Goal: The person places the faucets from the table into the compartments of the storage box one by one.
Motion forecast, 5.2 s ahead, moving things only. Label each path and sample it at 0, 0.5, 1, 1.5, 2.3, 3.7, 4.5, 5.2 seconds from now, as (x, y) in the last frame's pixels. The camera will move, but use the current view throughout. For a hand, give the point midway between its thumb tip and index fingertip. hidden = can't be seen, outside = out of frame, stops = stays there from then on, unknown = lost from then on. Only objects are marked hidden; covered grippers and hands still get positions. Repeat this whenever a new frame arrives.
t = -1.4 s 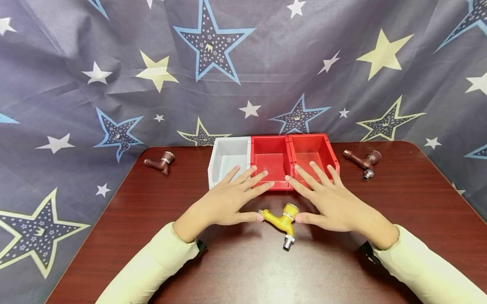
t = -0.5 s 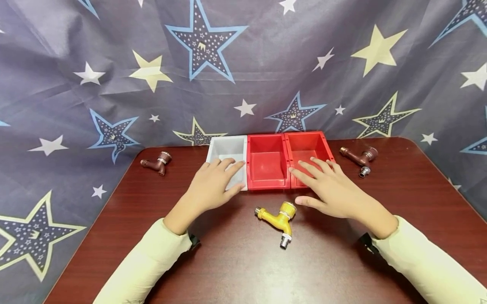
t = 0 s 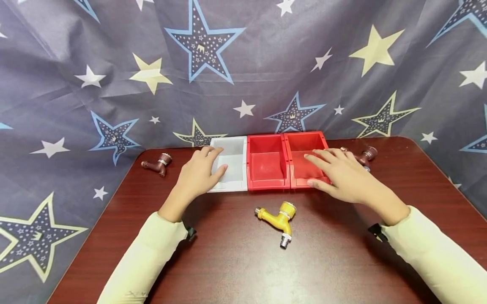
brown faucet: (364, 158) (364, 158) (364, 158) (364, 158) (355, 157) (354, 158) (351, 160) (349, 162)
left hand: (220, 157) (207, 149) stops
right hand: (299, 169) (316, 157) (332, 151) (341, 150) (343, 158) (339, 159) (337, 164) (337, 164)

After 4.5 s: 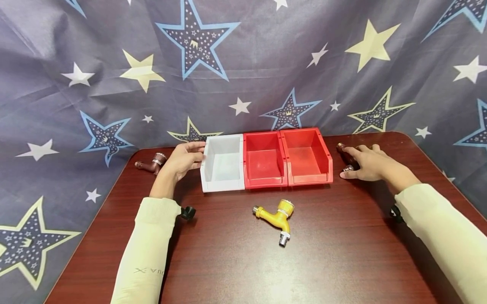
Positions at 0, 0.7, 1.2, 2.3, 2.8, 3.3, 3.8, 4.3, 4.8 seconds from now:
brown faucet: (351, 157) (349, 159) (347, 158) (349, 150) (348, 139) (339, 130) (319, 137) (303, 144) (299, 152)
right hand: (334, 161) (333, 160) (330, 163) (334, 160) (332, 148) (322, 139) (305, 145) (291, 154) (288, 160)

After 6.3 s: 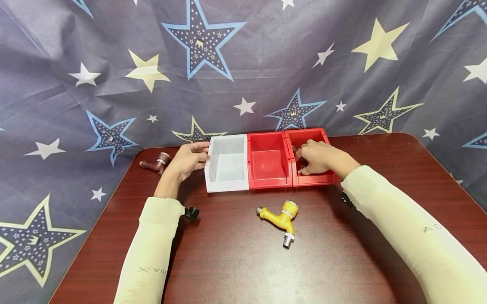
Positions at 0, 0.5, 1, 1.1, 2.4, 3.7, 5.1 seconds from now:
right hand: (293, 167) (293, 167) (294, 163) (294, 160) (286, 169) (270, 226) (270, 226)

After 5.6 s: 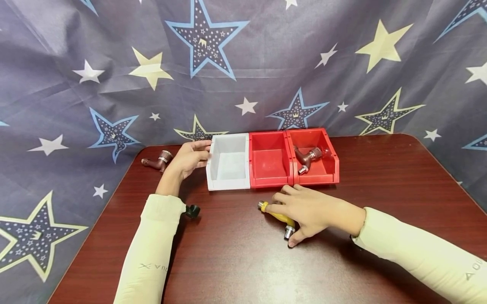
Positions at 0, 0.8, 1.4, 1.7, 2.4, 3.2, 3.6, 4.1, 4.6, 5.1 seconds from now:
yellow faucet: (283, 217) (282, 216) (281, 206) (281, 195) (276, 162) (270, 155) (268, 154) (265, 154) (262, 157) (261, 156)
right hand: (268, 225) (270, 227) (270, 215) (269, 203) (264, 169) (254, 159) (252, 159) (251, 160) stops

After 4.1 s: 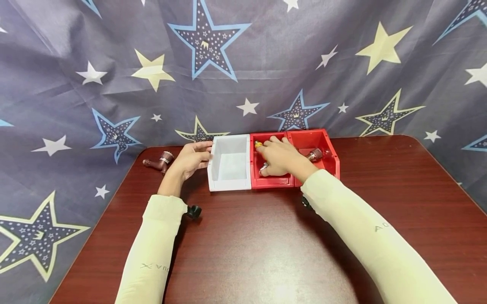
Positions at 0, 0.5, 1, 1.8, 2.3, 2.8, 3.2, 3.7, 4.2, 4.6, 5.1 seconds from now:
right hand: (253, 161) (251, 163) (251, 163) (251, 164) (251, 163) (255, 161) (258, 163) (268, 161) (290, 145) (308, 138) (321, 137)

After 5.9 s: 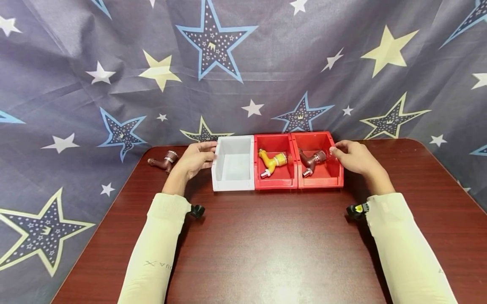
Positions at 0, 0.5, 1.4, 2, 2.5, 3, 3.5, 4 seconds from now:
left hand: (212, 150) (212, 150) (211, 150) (196, 142) (175, 141) (168, 148) (168, 159) (168, 161)

